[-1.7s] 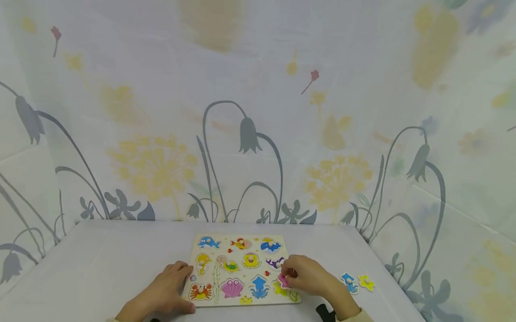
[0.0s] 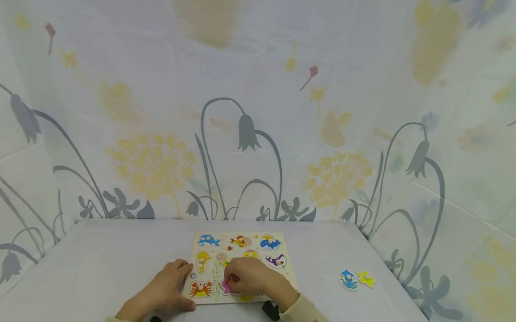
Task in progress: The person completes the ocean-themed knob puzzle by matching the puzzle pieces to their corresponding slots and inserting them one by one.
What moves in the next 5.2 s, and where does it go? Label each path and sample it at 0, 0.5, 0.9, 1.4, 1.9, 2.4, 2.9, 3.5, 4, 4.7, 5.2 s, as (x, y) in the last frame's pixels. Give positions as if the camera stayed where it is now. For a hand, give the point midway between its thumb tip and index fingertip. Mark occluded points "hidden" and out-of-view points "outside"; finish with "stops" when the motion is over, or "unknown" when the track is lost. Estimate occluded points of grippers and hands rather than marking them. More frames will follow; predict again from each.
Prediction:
blue squid puzzle piece: (347, 280) (347, 280) (347, 280) (347, 280) (347, 280) (347, 280) (347, 280) (348, 281) (347, 281) (345, 280) (330, 280)
right hand: (231, 284) (230, 284) (230, 284) (240, 280) (280, 275) (314, 273) (336, 270) (346, 276) (349, 277) (347, 276) (332, 274)

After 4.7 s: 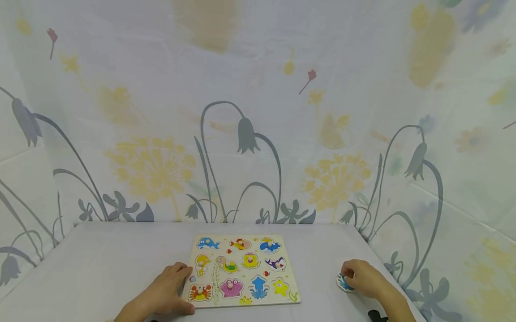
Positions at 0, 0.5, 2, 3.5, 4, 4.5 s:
blue squid puzzle piece: (344, 283) (330, 282) (263, 286) (258, 288) stops
right hand: (346, 278) (331, 277) (266, 280) (258, 285) (259, 283) (284, 276)

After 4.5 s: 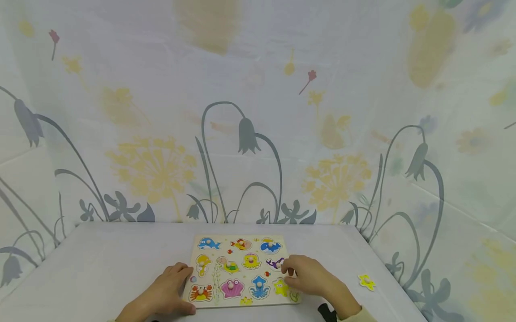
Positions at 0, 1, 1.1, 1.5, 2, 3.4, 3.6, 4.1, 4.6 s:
yellow starfish puzzle piece: (366, 282) (366, 281) (366, 281) (366, 281) (365, 281) (313, 278) (301, 279) (284, 285) (279, 286)
right hand: (285, 277) (352, 273) (356, 273) (365, 277) (366, 281) (314, 276) (302, 277) (284, 282) (280, 285)

